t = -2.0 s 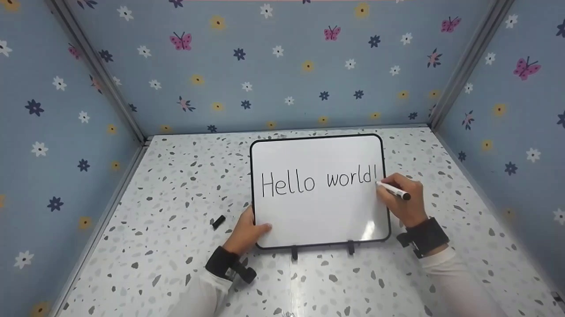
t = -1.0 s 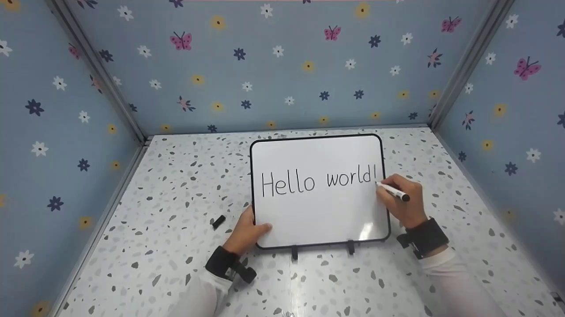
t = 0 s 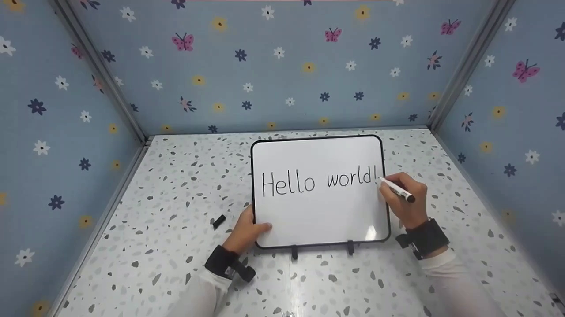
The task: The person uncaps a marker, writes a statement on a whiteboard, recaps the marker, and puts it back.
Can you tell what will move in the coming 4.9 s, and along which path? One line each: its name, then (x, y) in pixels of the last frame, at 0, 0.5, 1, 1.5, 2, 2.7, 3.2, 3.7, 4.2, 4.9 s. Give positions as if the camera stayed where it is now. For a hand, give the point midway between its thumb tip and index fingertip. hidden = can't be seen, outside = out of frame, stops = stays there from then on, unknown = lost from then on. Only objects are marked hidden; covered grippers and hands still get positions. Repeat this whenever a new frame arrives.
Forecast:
white marker pen: (398, 189) (395, 194) (387, 202) (378, 211) (371, 218) (363, 224) (358, 223) (354, 225) (350, 226) (348, 228)
black marker cap: (218, 222) (218, 222) (219, 221) (221, 220) (222, 219) (221, 210) (257, 212) (297, 224) (311, 230) (315, 232)
left hand: (262, 210) (260, 210) (240, 203) (215, 208) (215, 216) (215, 211) (255, 210) (293, 222) (308, 228) (312, 230)
right hand: (378, 179) (376, 183) (365, 193) (355, 203) (347, 212) (338, 218) (332, 219) (328, 222) (325, 224) (323, 227)

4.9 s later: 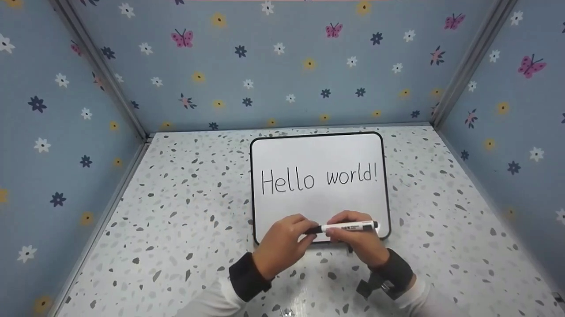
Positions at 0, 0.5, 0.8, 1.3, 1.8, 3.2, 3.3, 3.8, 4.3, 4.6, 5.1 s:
white marker pen: (347, 226) (345, 229) (344, 230) (338, 230) (338, 232) (337, 234) (337, 234) (338, 231) (367, 195) (400, 178) (423, 185)
black marker cap: (313, 230) (312, 232) (309, 232) (303, 232) (308, 232) (313, 234) (313, 234) (313, 230) (347, 184) (381, 162) (414, 171)
left hand: (311, 228) (309, 230) (306, 230) (300, 230) (302, 229) (304, 228) (304, 228) (307, 225) (285, 206) (265, 200) (238, 194)
right hand: (322, 225) (322, 228) (326, 224) (326, 226) (326, 231) (320, 233) (320, 233) (324, 229) (361, 193) (390, 175) (415, 186)

